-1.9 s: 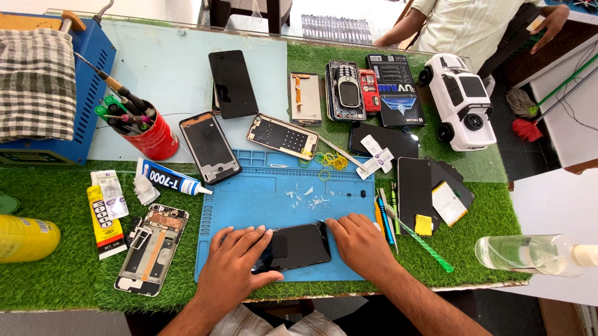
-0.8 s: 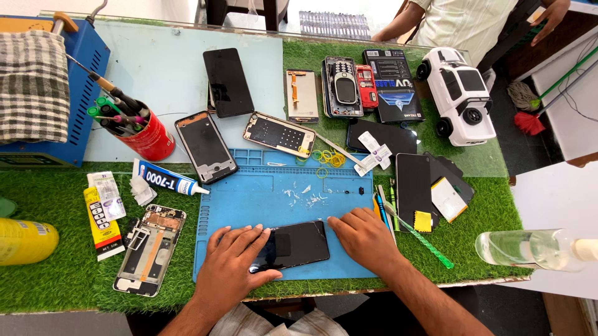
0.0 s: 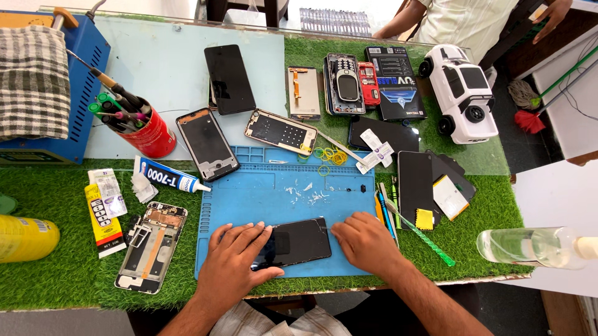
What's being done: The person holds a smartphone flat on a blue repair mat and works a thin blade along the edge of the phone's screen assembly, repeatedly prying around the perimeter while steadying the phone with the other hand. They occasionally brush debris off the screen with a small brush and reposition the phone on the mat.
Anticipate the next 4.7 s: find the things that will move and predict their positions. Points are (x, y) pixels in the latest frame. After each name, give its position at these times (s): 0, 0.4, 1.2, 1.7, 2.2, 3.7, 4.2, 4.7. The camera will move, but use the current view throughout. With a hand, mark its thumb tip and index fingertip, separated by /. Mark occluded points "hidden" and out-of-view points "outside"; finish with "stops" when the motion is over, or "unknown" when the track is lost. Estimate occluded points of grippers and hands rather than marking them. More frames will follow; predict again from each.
thin metal scalpel blade: (330, 219) (331, 219) (332, 231) (334, 234) (332, 236) (331, 239) (331, 239) (337, 236)
right hand: (337, 236)/(337, 231) (337, 225)/(340, 228) (343, 232)/(340, 230) (341, 238)/(340, 237) (339, 237)/(340, 240) (334, 238)/(337, 247) (330, 241)/(335, 257) (343, 237)/(343, 242)

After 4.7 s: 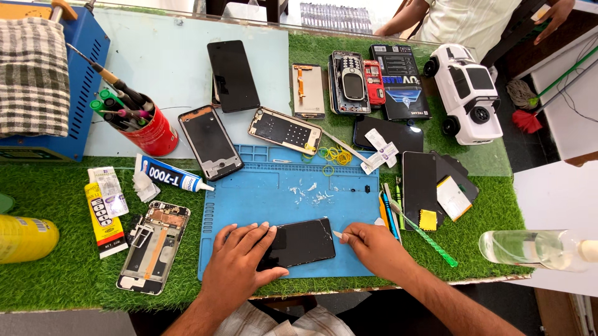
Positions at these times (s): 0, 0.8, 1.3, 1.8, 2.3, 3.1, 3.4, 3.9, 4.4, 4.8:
right hand: (345, 236)/(345, 241) (342, 238)/(342, 238) (340, 235)/(343, 243) (343, 236)/(342, 244) (342, 238)/(345, 244) (340, 244)/(335, 236) (339, 246)/(334, 237) (339, 242)/(334, 241) (336, 238)/(331, 239) (339, 240)/(332, 235)

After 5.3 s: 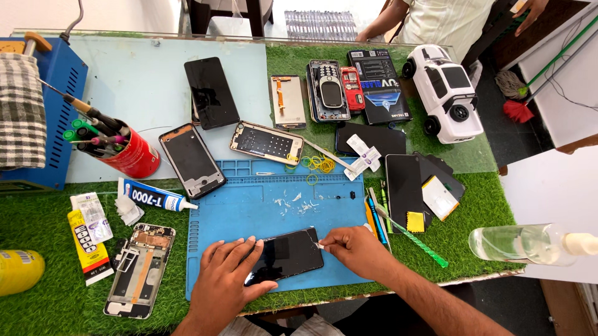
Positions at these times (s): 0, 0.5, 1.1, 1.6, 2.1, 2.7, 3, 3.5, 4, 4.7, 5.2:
thin metal scalpel blade: (320, 245) (321, 246) (322, 241) (320, 244) (321, 242) (323, 235) (324, 221) (316, 227) (319, 232) (319, 227) (321, 226)
right hand: (328, 249)/(323, 248) (326, 250)/(323, 252) (329, 246)/(325, 242) (328, 248)/(322, 243) (325, 247)/(322, 247) (328, 239)/(323, 237) (332, 233)/(325, 219) (323, 239)/(321, 230) (328, 240)/(324, 233) (329, 230)/(326, 228) (331, 230)/(328, 224)

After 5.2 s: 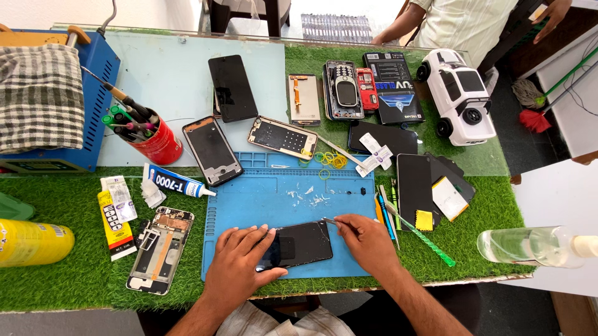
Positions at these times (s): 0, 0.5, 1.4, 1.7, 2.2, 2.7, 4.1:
thin metal scalpel blade: (331, 221) (331, 222) (330, 218) (329, 238) (335, 241) (356, 234) (356, 234)
green toothbrush: (420, 236) (420, 236) (420, 236) (420, 236) (420, 236) (420, 236) (356, 225)
right hand: (340, 225)/(337, 219) (340, 227)/(338, 221) (339, 224)/(337, 218) (338, 242)/(336, 237) (344, 245)/(341, 239) (379, 237)/(380, 221) (375, 238)/(360, 224)

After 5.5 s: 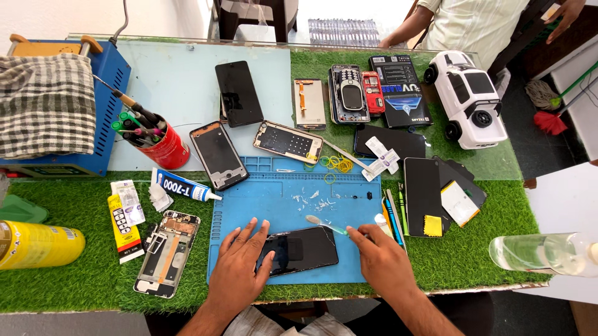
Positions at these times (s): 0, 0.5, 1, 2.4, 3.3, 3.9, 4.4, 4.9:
green toothbrush: (347, 233) (324, 244) (350, 249) (354, 218) (419, 239) (429, 251) stops
left hand: (272, 255)/(266, 224) (268, 254)/(265, 226) (270, 258)/(270, 235) (315, 215)/(317, 193) (270, 225)/(275, 219) (308, 201)/(307, 175) (252, 162)/(309, 146) (323, 200)/(324, 182)
right hand: (359, 251)/(347, 233) (342, 259)/(332, 239) (369, 262)/(356, 243) (368, 231)/(357, 214) (422, 250)/(427, 240) (292, 244)/(305, 192) (326, 190)/(333, 160) (333, 216)/(335, 188)

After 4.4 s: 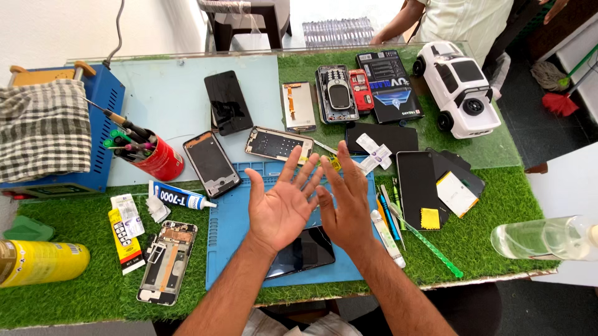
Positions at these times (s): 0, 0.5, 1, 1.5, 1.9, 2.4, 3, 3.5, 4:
left hand: (244, 167)/(299, 147) (317, 199)/(319, 182) (324, 199)/(325, 175) (339, 183)/(353, 170) (325, 156)/(344, 138) (335, 170)/(349, 148) (297, 184)/(294, 184) (293, 255)/(282, 215) (294, 268)/(287, 236)
right hand: (318, 189)/(324, 159) (325, 214)/(325, 187) (310, 222)/(311, 193) (244, 295)/(253, 227) (285, 254)/(280, 208) (295, 251)/(287, 212) (292, 212)/(289, 205) (357, 235)/(354, 227) (362, 243)/(365, 238)

